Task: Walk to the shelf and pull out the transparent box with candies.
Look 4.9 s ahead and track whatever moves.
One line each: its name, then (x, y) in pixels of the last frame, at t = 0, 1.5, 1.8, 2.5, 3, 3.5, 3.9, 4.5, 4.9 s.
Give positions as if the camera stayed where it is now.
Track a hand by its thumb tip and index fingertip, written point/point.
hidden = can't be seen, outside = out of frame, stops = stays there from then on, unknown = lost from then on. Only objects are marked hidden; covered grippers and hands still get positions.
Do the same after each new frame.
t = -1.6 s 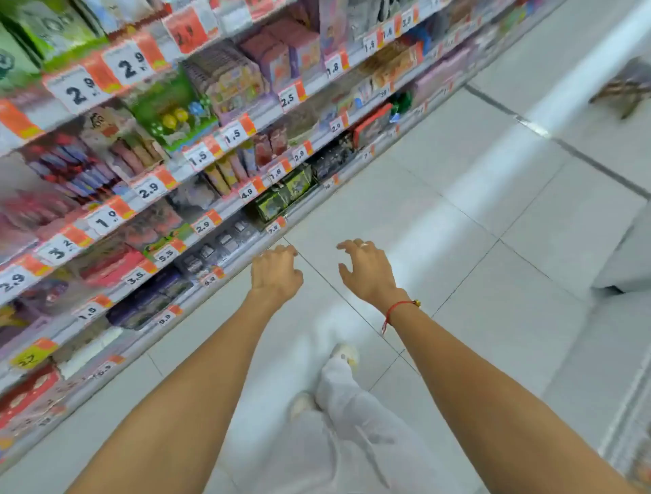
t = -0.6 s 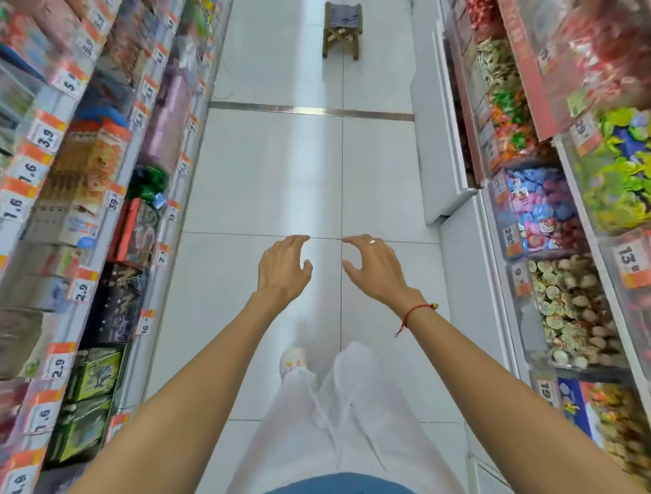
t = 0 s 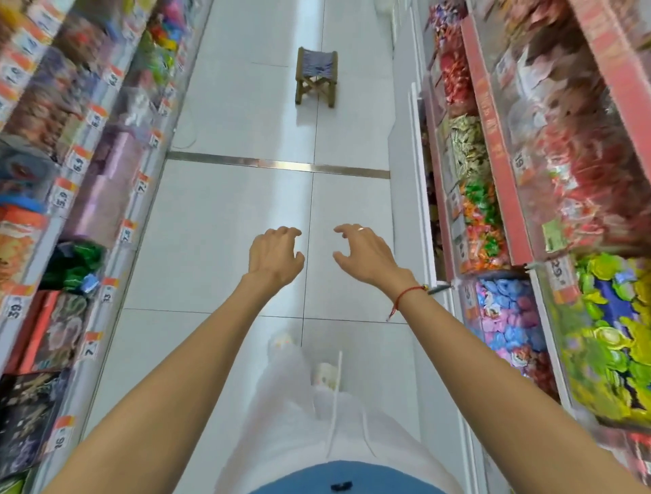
left hand: (297, 248)/(296, 228) outside outside outside outside outside/(430, 2) (427, 1)/(428, 6) (428, 2)/(433, 7) (423, 21)/(429, 15)
right hand: (337, 250)/(339, 226) outside outside outside outside (428, 14)/(436, 13) (427, 20)/(434, 14) (424, 22)/(432, 12) (427, 30)/(430, 29)

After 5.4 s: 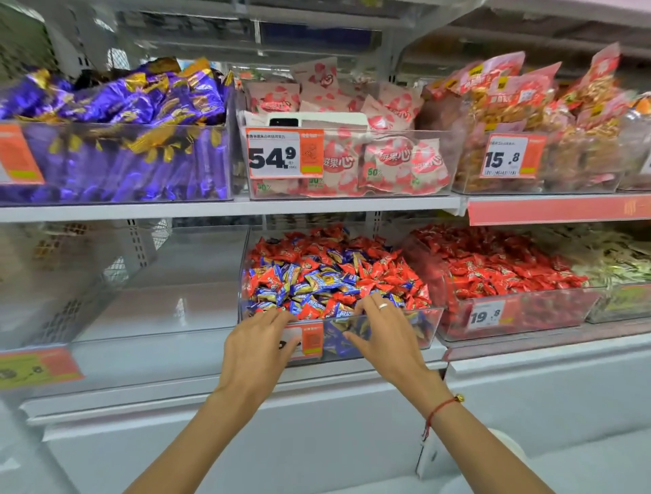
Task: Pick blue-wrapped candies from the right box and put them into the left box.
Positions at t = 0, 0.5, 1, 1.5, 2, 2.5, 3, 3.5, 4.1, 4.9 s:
transparent box of red and blue candies: (338, 290) (337, 290) (337, 289) (347, 306) stops
blue-wrapped candy: hidden hidden hidden hidden hidden hidden hidden (279, 266) (179, 321) (179, 321)
left hand: (296, 347)/(292, 328) (282, 363)/(278, 337) (300, 320)/(286, 315) (309, 348)/(293, 341) (305, 380)/(294, 342) (250, 305)/(250, 275) (254, 302)/(249, 282) (228, 293)/(234, 274) (192, 286)/(197, 267) (311, 291)/(303, 272)
right hand: (344, 332)/(356, 319) (368, 326)/(376, 308) (354, 337)/(376, 321) (374, 362)/(396, 339) (412, 346)/(402, 329) (314, 299)/(313, 281) (332, 301)/(313, 286) (285, 272)/(281, 254) (268, 267)/(257, 261) (328, 298)/(331, 278)

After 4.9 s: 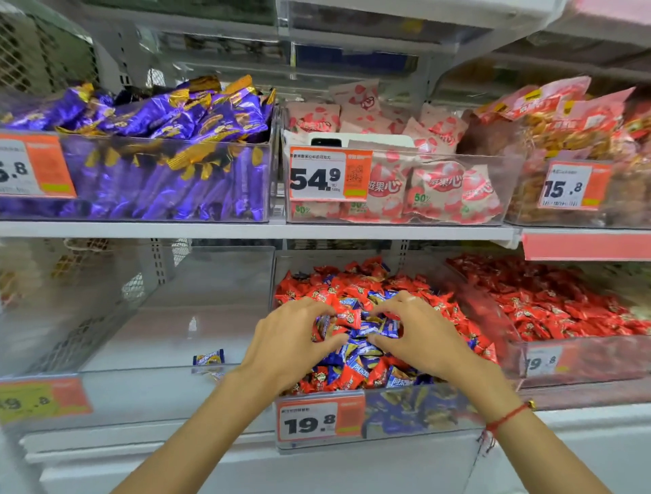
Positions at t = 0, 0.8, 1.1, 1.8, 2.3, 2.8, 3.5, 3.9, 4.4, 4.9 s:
blue-wrapped candy: (325, 326) (307, 288) (241, 297) (145, 359) stops
blue-wrapped candy: (384, 326) (374, 332) (357, 296) (275, 331) (207, 360) (207, 360) (207, 360) (207, 360) (207, 360) hidden
blue-wrapped candy: hidden hidden hidden hidden (323, 363) (318, 339) (217, 326) hidden hidden hidden
bunch of blue-wrapped candies: hidden hidden hidden hidden (368, 345) (381, 306) (300, 303) (229, 318) hidden hidden
left hand: (350, 326)/(339, 303) (305, 292)/(307, 287) (241, 307)/(237, 297) (259, 298)/(273, 289) (346, 376)/(343, 344) (331, 347)/(339, 326) (219, 321)/(208, 310) (206, 344)/(208, 346) (227, 361)/(230, 374) (257, 332)/(259, 319)
right hand: (366, 334)/(368, 311) (356, 341)/(359, 321) (363, 302)/(364, 290) (332, 316)/(321, 307) (359, 351)/(348, 324) (375, 318)/(380, 300) (294, 311)/(285, 297) (240, 300)/(223, 277) (295, 371)/(283, 348) (295, 367)/(294, 349)

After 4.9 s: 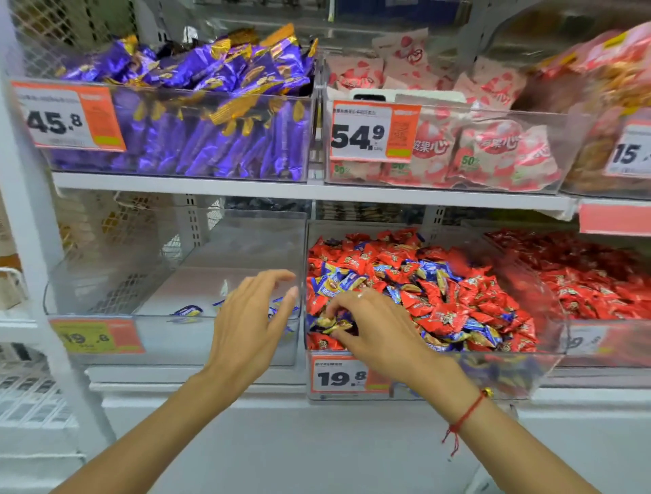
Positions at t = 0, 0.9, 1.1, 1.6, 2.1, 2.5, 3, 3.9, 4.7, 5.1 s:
blue-wrapped candy: hidden (349, 281) (329, 267) (228, 281) hidden hidden hidden hidden hidden hidden
bunch of blue-wrapped candies: (341, 321) (397, 269) (389, 265) (267, 280) hidden hidden hidden hidden hidden hidden
bunch of blue-wrapped candies: hidden hidden hidden hidden hidden (423, 273) (479, 253) (428, 275) (441, 244) (280, 261)
blue-wrapped candy: hidden hidden hidden hidden hidden hidden (423, 279) (375, 281) (354, 258) (237, 268)
left hand: (294, 289)/(294, 278) (353, 289)/(353, 277) (338, 267)/(336, 261) (243, 277)/(241, 268) (384, 270)/(393, 249) (380, 284)/(401, 286) (427, 281)/(429, 265) (384, 296)/(399, 266) (363, 264)/(363, 252) (237, 277)/(244, 262)
right hand: (328, 326)/(327, 309) (402, 270)/(401, 261) (394, 265)/(392, 256) (272, 261)/(270, 255) (442, 273)/(432, 264) (429, 278)/(421, 257) (461, 260)/(467, 241) (417, 293)/(420, 259) (428, 243)/(434, 241) (287, 267)/(263, 256)

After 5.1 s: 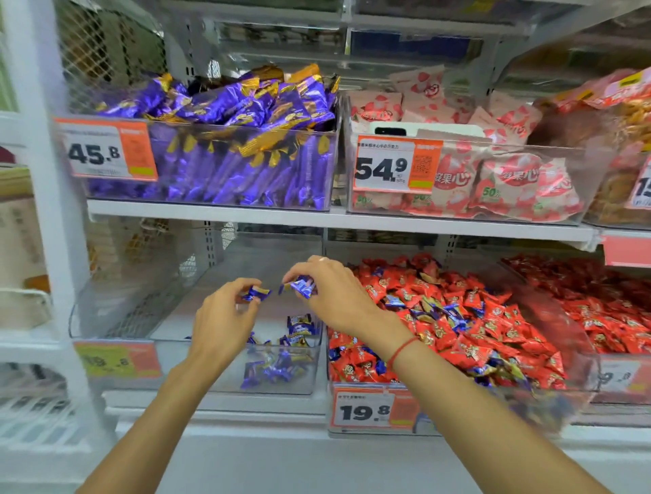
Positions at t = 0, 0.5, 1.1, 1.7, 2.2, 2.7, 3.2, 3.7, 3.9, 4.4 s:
bunch of blue-wrapped candies: hidden hidden (513, 345) (501, 335) (491, 299) (465, 318) (420, 266) hidden hidden hidden
blue-wrapped candy: hidden hidden hidden hidden (438, 306) (389, 288) (292, 273) hidden hidden hidden
left hand: (257, 302)/(263, 287) (344, 298)/(362, 284) (443, 345)/(452, 346) (432, 313)/(442, 296) (444, 307)/(437, 298) (398, 292)/(392, 286) (294, 265)/(288, 268) (247, 285)/(246, 278) (267, 278)/(274, 272) (401, 298)/(410, 270)
right hand: (308, 293)/(283, 282) (434, 322)/(424, 315) (523, 349)/(496, 341) (493, 337)/(472, 299) (486, 288)/(482, 276) (451, 330)/(448, 314) (405, 267)/(412, 255) (282, 300)/(271, 265) (335, 303)/(320, 293) (446, 315)/(442, 302)

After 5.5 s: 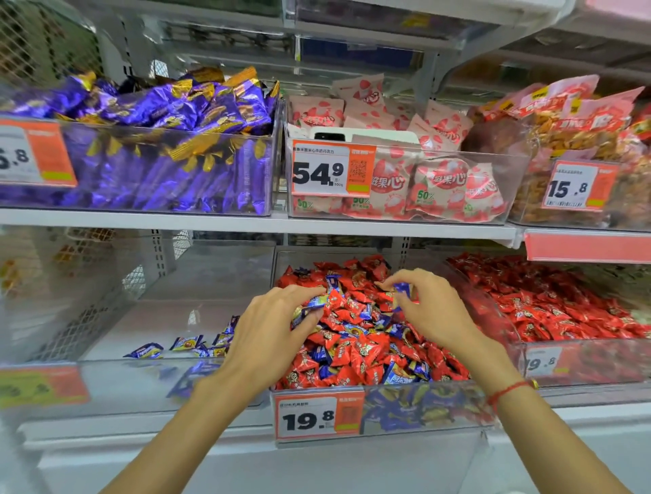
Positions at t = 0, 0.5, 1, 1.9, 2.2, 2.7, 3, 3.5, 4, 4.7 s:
blue-wrapped candy: (311, 306) (308, 318) (312, 327) (200, 302) hidden hidden hidden hidden hidden hidden
bunch of blue-wrapped candies: (401, 293) (393, 329) (401, 338) (246, 302) (251, 303) hidden hidden hidden hidden hidden
blue-wrapped candy: (333, 282) (333, 282) (333, 282) (333, 282) (333, 282) (333, 282) (334, 289) (391, 297) (364, 316) (345, 278)
blue-wrapped candy: hidden hidden hidden hidden hidden (286, 314) (286, 314) (287, 302) (289, 291) (223, 294)
left hand: (323, 307)/(326, 281) (320, 322)/(322, 302) (322, 330)/(325, 312) (182, 308)/(187, 280) (204, 307)/(213, 277) (263, 322)/(270, 290) (279, 339)/(289, 304) (322, 328)/(313, 301) (294, 302)/(297, 281) (228, 301)/(228, 283)
right hand: (399, 290)/(380, 283) (386, 336)/(374, 321) (396, 347)/(383, 323) (232, 303)/(202, 266) (275, 306)/(223, 276) (358, 276)/(338, 267) (332, 291)/(329, 276) (374, 306)/(377, 295) (343, 333)/(351, 318) (342, 283)/(342, 272)

